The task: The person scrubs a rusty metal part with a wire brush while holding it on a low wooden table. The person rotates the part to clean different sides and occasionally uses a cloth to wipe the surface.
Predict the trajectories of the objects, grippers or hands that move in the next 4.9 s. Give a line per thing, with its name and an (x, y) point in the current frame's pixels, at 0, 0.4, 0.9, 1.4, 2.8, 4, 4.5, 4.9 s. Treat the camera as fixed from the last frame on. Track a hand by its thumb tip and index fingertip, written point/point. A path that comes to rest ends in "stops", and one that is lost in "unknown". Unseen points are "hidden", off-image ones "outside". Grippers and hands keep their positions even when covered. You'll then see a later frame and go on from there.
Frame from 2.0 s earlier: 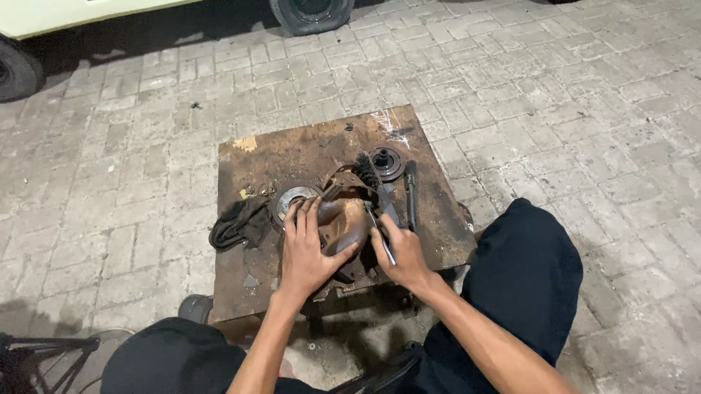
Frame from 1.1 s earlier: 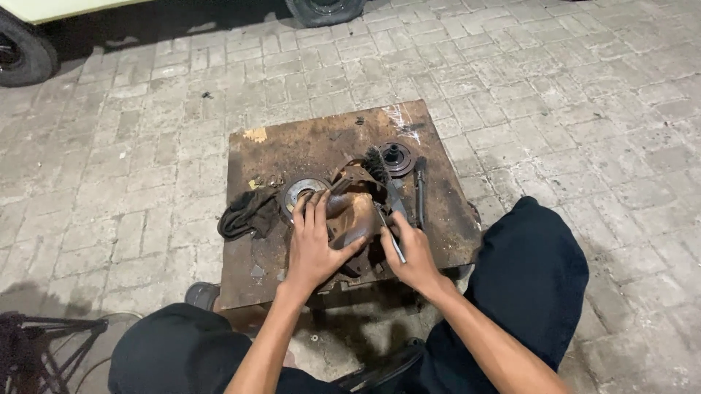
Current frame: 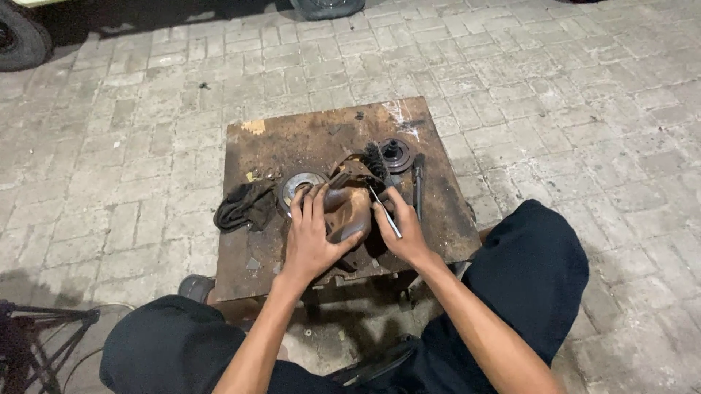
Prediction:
small silver-handled wire brush: (384, 212) (385, 221) (388, 220) (388, 218) (375, 223) (419, 216) (448, 212) (452, 204)
left hand: (363, 233)/(326, 187) (363, 234)/(327, 186) (362, 234)/(327, 186) (366, 234)/(328, 187) (365, 231)/(325, 183) (362, 235)/(326, 184) (356, 231)/(327, 186) (352, 223)/(327, 183)
right hand: (378, 202)/(373, 205) (376, 209)/(371, 215) (383, 208)/(379, 216) (379, 209)/(376, 210) (369, 217)/(365, 218) (414, 205)/(406, 211) (457, 206)/(452, 213) (465, 200)/(447, 203)

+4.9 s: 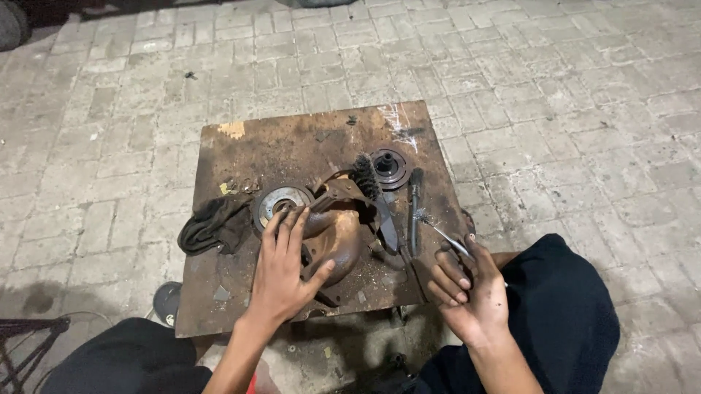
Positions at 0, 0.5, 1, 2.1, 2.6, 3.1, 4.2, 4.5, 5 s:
rusty exhaust manifold: (336, 238) (330, 239) (331, 244) (338, 250) (332, 249) stops
small silver-handled wire brush: (455, 244) (447, 248) (458, 230) (403, 251) (363, 257) (352, 247) (354, 242) (347, 246) (357, 232)
left hand: (334, 262)/(306, 211) (326, 261)/(299, 212) (325, 272)/(297, 217) (291, 253)/(283, 236) (296, 255)/(287, 235) (300, 255)/(292, 234) stops
right hand: (471, 239)/(450, 243) (455, 241)/(446, 234) (450, 224)/(443, 220) (383, 244)/(381, 243) (348, 258)/(350, 261) (333, 246)/(337, 254) (342, 244)/(342, 257) (334, 249)/(333, 251) (341, 238)/(334, 243)

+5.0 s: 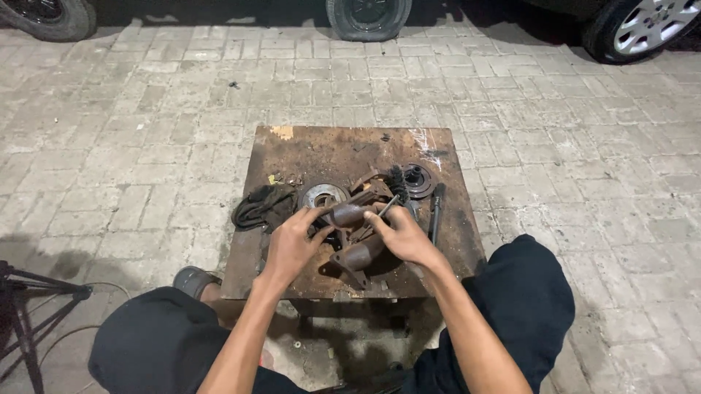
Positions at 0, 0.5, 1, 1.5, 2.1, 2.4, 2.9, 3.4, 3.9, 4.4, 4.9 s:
small silver-handled wire brush: (382, 212) (372, 230) (416, 213) (408, 223) (415, 210) (400, 217) (408, 210) (394, 200) (414, 200) (412, 214) (442, 232)
right hand: (369, 214)/(361, 220) (359, 228)/(357, 229) (406, 206)/(398, 216) (409, 209)/(400, 224) (415, 201)/(408, 210) (404, 209)/(395, 218) (409, 200)/(404, 209) (383, 194)/(370, 193) (412, 188)/(404, 184) (412, 192)/(406, 218) (441, 179)/(443, 204)

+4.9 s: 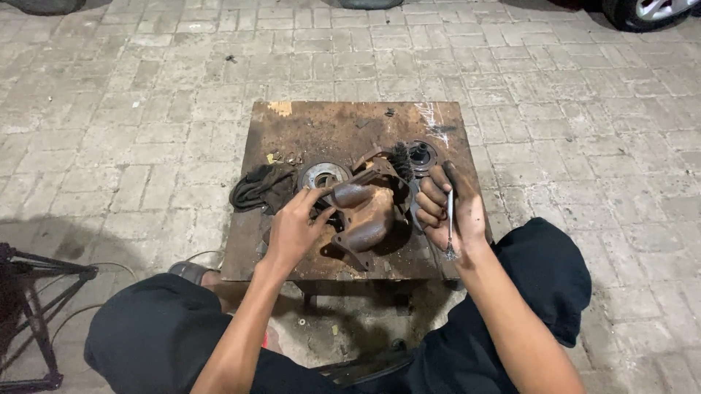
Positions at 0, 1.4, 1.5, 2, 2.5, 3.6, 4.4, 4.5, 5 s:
small silver-handled wire brush: (450, 219) (445, 242) (445, 245) (438, 201) (391, 214) (385, 204) (413, 193) (398, 204) (413, 200)
right hand: (450, 163)/(452, 190) (438, 190)/(442, 212) (434, 191)/(438, 216) (445, 179)/(428, 203) (398, 200)/(388, 215) (385, 192)/(383, 206) (421, 175)/(416, 193) (403, 189)/(396, 195) (424, 181)/(412, 197)

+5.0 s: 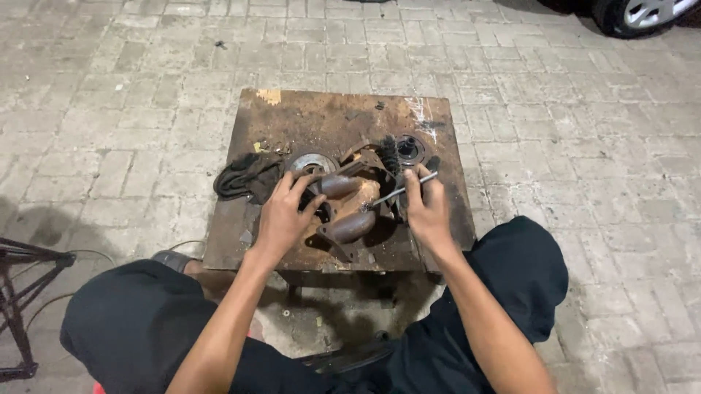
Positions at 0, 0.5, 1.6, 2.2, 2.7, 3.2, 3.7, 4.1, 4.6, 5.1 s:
small silver-handled wire brush: (401, 190) (397, 190) (391, 188) (381, 193) (368, 202) (385, 185) (380, 202) (369, 201) (389, 191) (372, 201)
right hand: (412, 171)/(401, 187) (404, 173)/(398, 192) (391, 173)/(385, 185) (384, 177)/(374, 190) (375, 198)/(369, 211) (381, 176)/(381, 178) (373, 205)/(371, 212) (377, 186)/(370, 203) (402, 168)/(392, 186) (382, 184)/(369, 202)

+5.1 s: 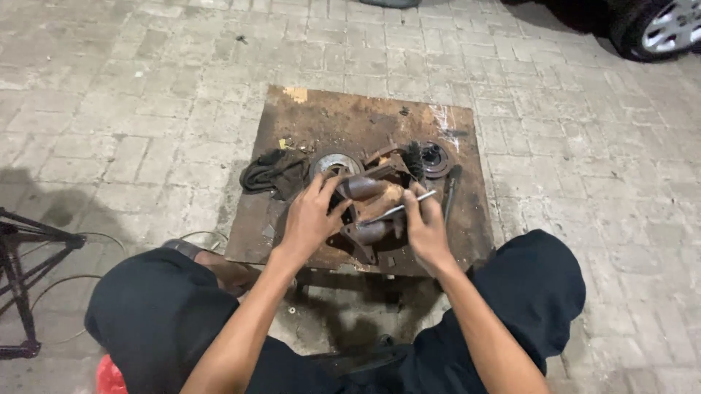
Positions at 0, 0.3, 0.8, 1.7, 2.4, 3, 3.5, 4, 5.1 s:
small silver-handled wire brush: (400, 208) (400, 207) (415, 189) (399, 207) (402, 205) (422, 198) (400, 202) (427, 190) (425, 197)
right hand: (412, 192)/(396, 209) (406, 194)/(394, 210) (419, 172)/(408, 187) (406, 192)/(392, 203) (412, 191)/(401, 207) (426, 187)/(425, 188) (399, 193)/(393, 206) (434, 173)/(424, 187) (432, 179)/(421, 194)

